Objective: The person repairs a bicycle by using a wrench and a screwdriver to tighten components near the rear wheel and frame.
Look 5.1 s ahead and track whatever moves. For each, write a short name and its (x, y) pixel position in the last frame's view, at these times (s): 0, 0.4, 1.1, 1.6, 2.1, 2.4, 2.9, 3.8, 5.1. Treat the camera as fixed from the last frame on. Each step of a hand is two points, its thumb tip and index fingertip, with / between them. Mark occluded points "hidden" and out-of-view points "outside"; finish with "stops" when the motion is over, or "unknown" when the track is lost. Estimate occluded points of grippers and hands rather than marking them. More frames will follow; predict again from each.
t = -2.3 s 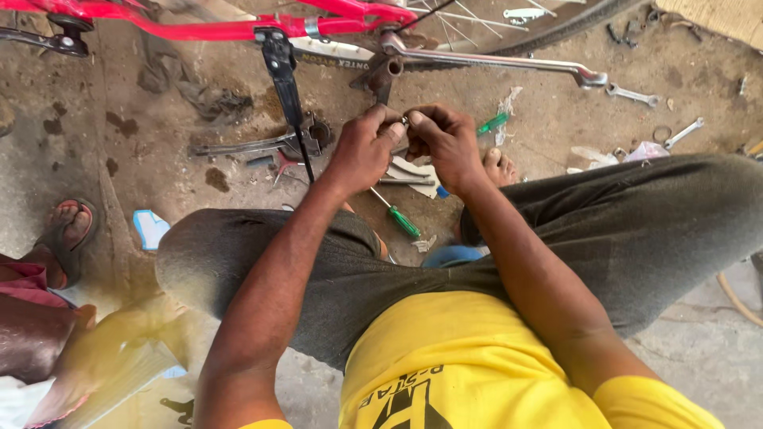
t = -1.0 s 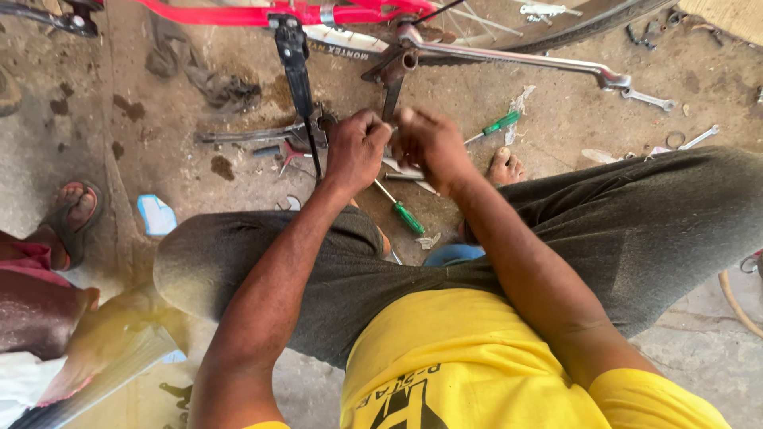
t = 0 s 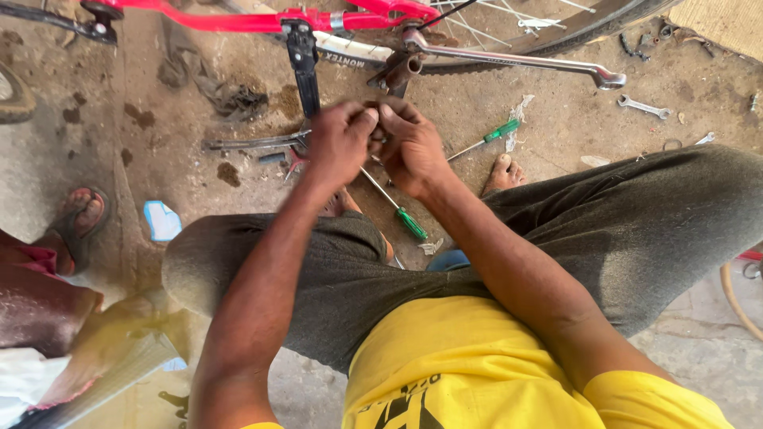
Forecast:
small metal screw: (373, 111) (349, 46) (337, 43) hidden hidden hidden hidden hidden hidden
left hand: (370, 106)/(372, 117) (362, 13)/(354, 0) (340, 23)/(329, 5) (334, 23)/(335, 4) (333, 29)/outside (315, 34)/(314, 12) (351, 22)/(342, 9) (345, 37)/outside (347, 37)/(347, 1)
right hand: (386, 105)/(377, 100) (351, 59)/(354, 55) (350, 36)/(352, 42) (351, 39)/(355, 56) (351, 43)/(341, 41) (332, 97)/(323, 97) (319, 56)/(320, 37) (358, 36)/(340, 26) (357, 36)/(346, 28)

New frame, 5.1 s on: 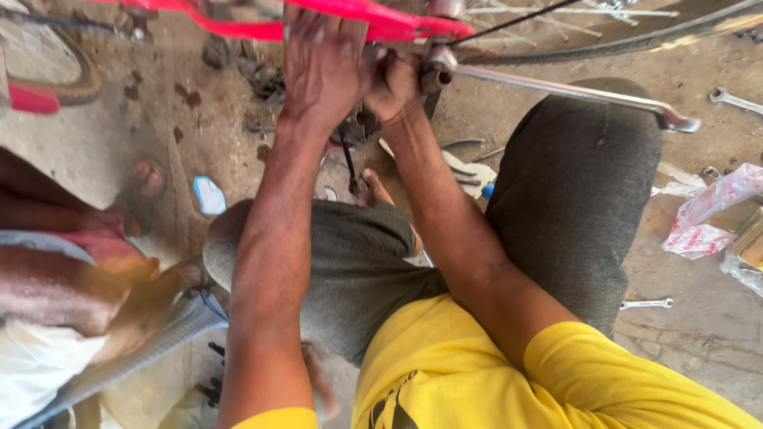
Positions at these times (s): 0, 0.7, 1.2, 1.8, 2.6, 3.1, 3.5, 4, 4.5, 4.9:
left hand: (365, 46)/(363, 11) (374, 47)/(357, 15) (360, 37)/(361, 4) (362, 40)/(364, 12) (363, 37)/(359, 12) (364, 35)/(360, 18) (361, 30)/outside (359, 37)/(360, 14) (364, 36)/(359, 1) (363, 39)/(358, 4)
right hand: (382, 38)/(372, 30) (385, 36)/(372, 26) (396, 50)/(381, 35) (392, 45)/(372, 30) (386, 26)/(356, 22) (387, 28)/(360, 22) (392, 41)/(368, 22) (392, 26)/(376, 18) (381, 28)/(358, 20) (391, 31)/(375, 19)

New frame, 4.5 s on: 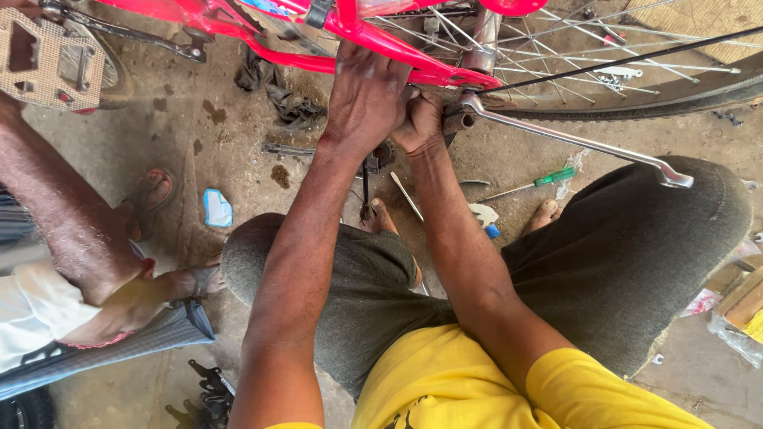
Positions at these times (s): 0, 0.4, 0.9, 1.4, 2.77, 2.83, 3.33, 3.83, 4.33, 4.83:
left hand: (405, 76)/(407, 48) (404, 79)/(404, 50) (405, 74)/(406, 52) (403, 77)/(407, 55) (411, 83)/(412, 61) (409, 84)/(410, 64) (404, 93)/(414, 67) unknown
right hand: (416, 72)/(395, 63) (424, 76)/(411, 64) (424, 72)/(412, 68) (420, 77)/(401, 69) (424, 81)/(416, 77) (423, 81)/(415, 77) (389, 109)/(386, 97) (698, 359)/(707, 354) (718, 359)/(726, 347) (732, 351)/(746, 341)

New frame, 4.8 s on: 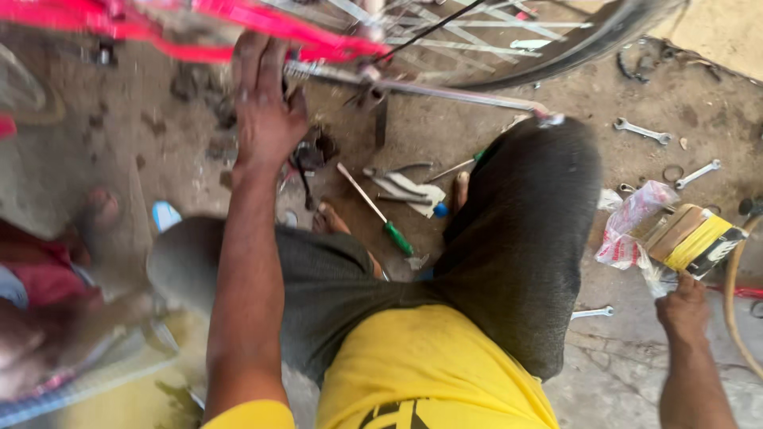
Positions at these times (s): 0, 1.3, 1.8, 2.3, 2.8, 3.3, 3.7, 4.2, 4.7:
red-handled screwdriver: hidden hidden hidden hidden hidden (482, 311) (303, 256) (304, 175) (263, 105)
left hand: (297, 87)/(279, 39) (275, 75)/(251, 58) (236, 2)/outside (225, 48)/(224, 29) (245, 26)/outside (324, 45)/(315, 10) (300, 33)/(314, 18) (254, 36)/(287, 9) (248, 38)/(283, 18)
right hand: (666, 274)/(679, 262) (504, 206)/(515, 211) (502, 221)/(510, 234) (474, 253)/(471, 269) (499, 238)/(490, 251) (464, 190)/(435, 198) (342, 202)/(323, 207) (283, 176)/(311, 169) (249, 150)/(254, 121)

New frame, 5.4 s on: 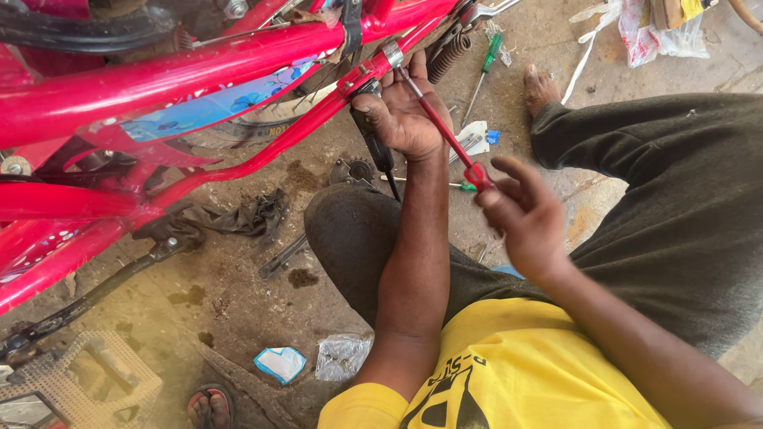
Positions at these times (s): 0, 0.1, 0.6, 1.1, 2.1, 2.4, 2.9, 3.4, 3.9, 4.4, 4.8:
left hand: (359, 110)/(367, 50) (356, 110)/(373, 53) (366, 112)/(360, 52) (368, 102)/(371, 56) (371, 98)/(366, 48) (370, 99)/(371, 53) (364, 100)/(373, 56) (368, 102)/(385, 69) (367, 100)/(377, 51) (371, 95)/(370, 52) (366, 95)/(380, 55)
right hand: (490, 195)/(490, 166) (506, 184)/(476, 173) (484, 193)/(482, 175) (468, 208)/(468, 183) (468, 206)/(463, 180) (472, 196)/(467, 170) (473, 195)/(476, 171) (470, 196)/(478, 164) (467, 204)/(489, 171) (482, 189)/(461, 179) (470, 187)/(465, 169)

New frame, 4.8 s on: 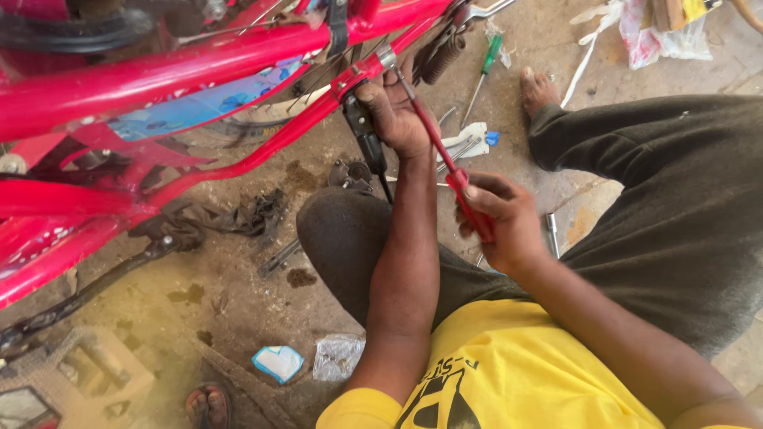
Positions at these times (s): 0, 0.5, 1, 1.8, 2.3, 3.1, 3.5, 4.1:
left hand: (365, 97)/(380, 58) (362, 98)/(379, 79) (364, 102)/(373, 66) (364, 101)/(379, 55) (368, 98)/(371, 55) (365, 101)/(374, 62) (358, 104)/(369, 56) (361, 99)/(378, 52)
right hand: (466, 190)/(462, 172) (461, 198)/(472, 171) (449, 209)/(467, 171) (459, 205)/(473, 166) (462, 191)/(473, 164) (452, 211)/(472, 170) (462, 193)/(452, 182) (452, 204)/(460, 171)

